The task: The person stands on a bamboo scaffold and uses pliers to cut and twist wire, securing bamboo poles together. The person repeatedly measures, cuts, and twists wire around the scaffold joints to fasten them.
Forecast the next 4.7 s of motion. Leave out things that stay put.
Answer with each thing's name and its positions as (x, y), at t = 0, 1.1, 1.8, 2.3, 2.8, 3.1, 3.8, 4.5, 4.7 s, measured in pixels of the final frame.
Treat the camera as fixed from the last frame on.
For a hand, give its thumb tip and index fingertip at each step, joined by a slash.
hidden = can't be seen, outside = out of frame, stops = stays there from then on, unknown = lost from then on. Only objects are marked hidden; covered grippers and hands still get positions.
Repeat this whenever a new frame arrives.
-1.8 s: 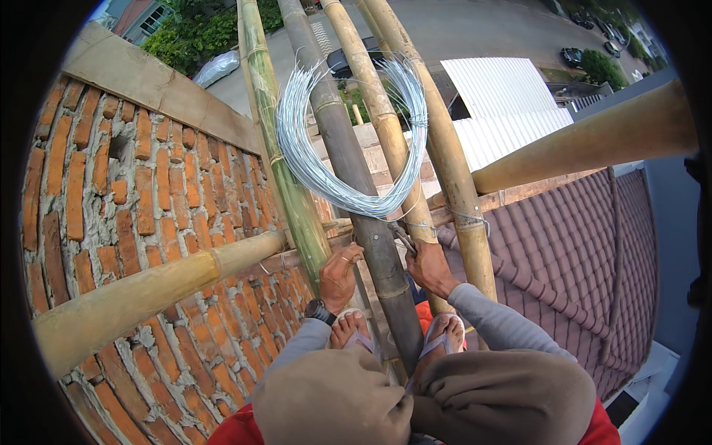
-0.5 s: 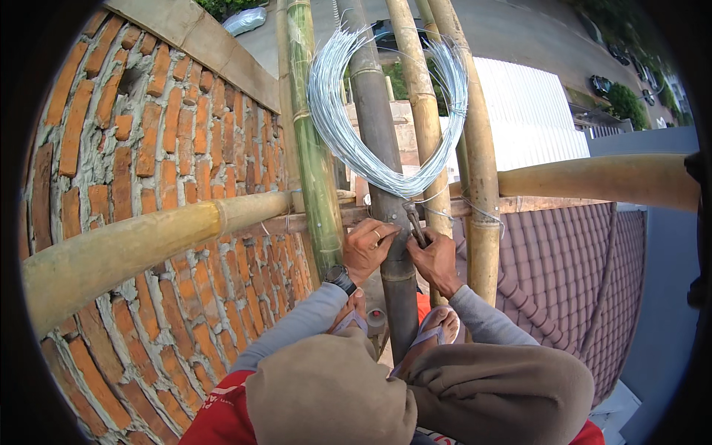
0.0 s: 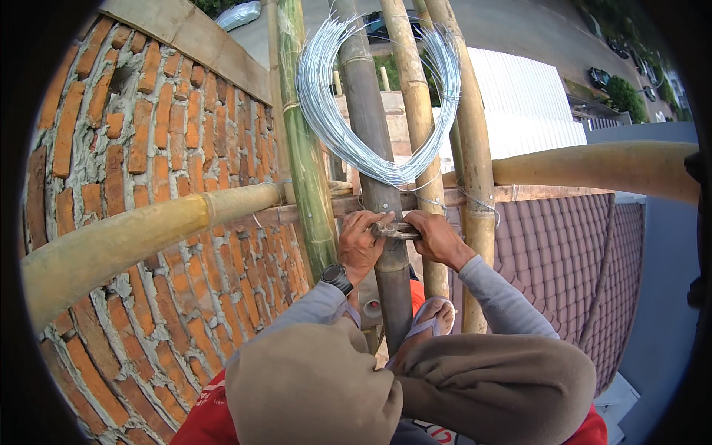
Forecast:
metal pliers: (397, 230) (382, 221) (390, 216) (418, 215) (417, 218) (399, 232) (399, 230) (396, 221) (395, 217)
left hand: (385, 230)/(391, 216) (386, 236)/(376, 209) (399, 222)/(362, 195) (378, 209)/(363, 198) (370, 209)/(369, 204) (380, 219)/(383, 212) (381, 215)/(385, 210) (385, 224)/(382, 193) (395, 227)/(384, 191)
right hand: (416, 239)/(406, 222) (403, 230)/(392, 210) (405, 227)/(396, 209) (428, 226)/(420, 206) (431, 229)/(420, 210) (413, 238)/(400, 216) (413, 232)/(404, 215) (411, 231)/(398, 212) (406, 227)/(396, 209)

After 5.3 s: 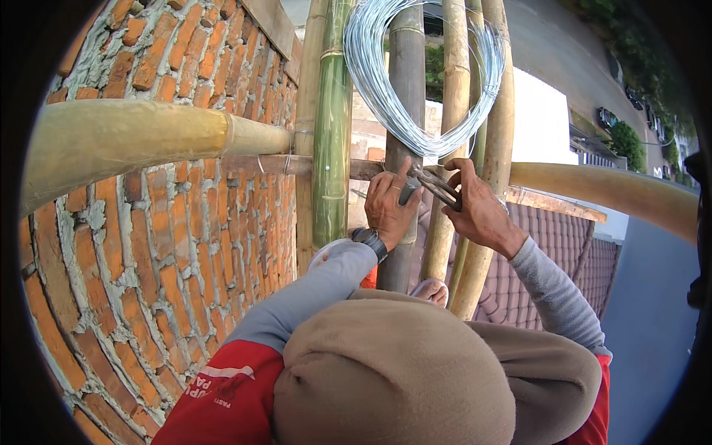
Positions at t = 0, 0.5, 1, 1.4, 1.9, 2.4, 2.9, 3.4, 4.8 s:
right hand: (450, 201)/(450, 179) (488, 206)/(486, 198) (472, 195)/(467, 176) (468, 195)/(464, 177) (455, 187)/(451, 169) (459, 192)/(446, 167) (468, 193)/(457, 175) (459, 204)/(446, 172) (447, 205)/(453, 215)

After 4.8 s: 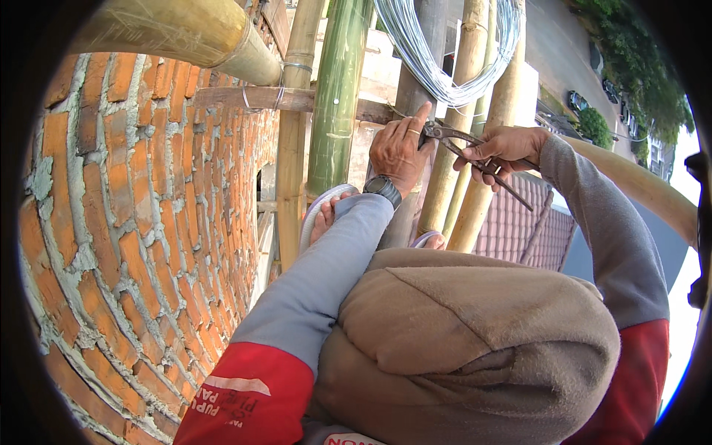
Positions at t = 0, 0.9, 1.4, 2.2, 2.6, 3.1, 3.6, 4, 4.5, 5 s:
metal pliers: (458, 142) (456, 139) (456, 133) (458, 134) (458, 137) (448, 119) (472, 147) (469, 165) (426, 129) (418, 124)
short piece of tie wire: (426, 129) (429, 132) (430, 128) (428, 127) (429, 130) (414, 127) (419, 130) (414, 129) (414, 132) (405, 130)
left hand: (428, 142)/(427, 104) (427, 142)/(427, 113) (427, 140)/(428, 113) (427, 139)/(425, 112) (423, 142)/(424, 112) (424, 140)/(413, 103) (419, 143)/(414, 136) (412, 140)/(408, 131) stops
right hand: (464, 155)/(465, 167) (491, 152)/(490, 158) (492, 141)/(495, 148) (494, 148)/(494, 156) (494, 155)/(493, 158) (471, 126)/(474, 127) (491, 176)/(489, 171) (478, 196)/(478, 187) (413, 151)/(420, 144) (413, 148)/(420, 136)

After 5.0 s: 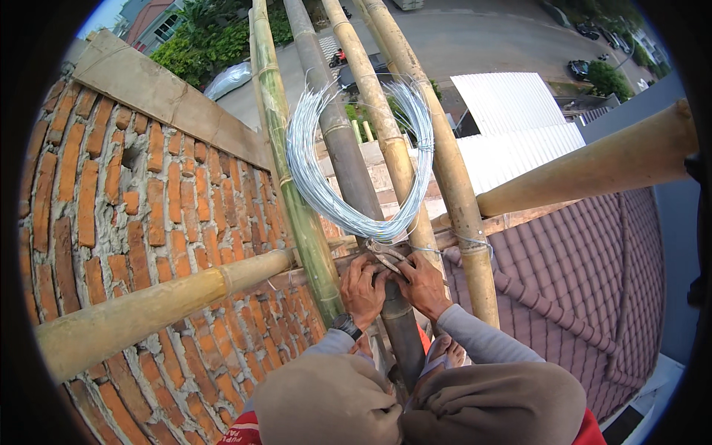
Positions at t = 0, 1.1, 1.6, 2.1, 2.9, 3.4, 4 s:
metal pliers: (389, 257) (414, 262) (391, 258) (400, 249) (384, 244) (381, 244) (380, 249)
left hand: (385, 274)/(378, 268) (365, 258)/(350, 243) (362, 258)/(357, 251) (386, 272)/(374, 266) (377, 265)/(376, 261) stops
right hand: (394, 278)/(395, 266) (425, 278)/(422, 268) (400, 276)/(404, 266) (404, 273)/(409, 264) (390, 266)/(393, 254) (392, 267)/(390, 254) (397, 266)/(394, 255)

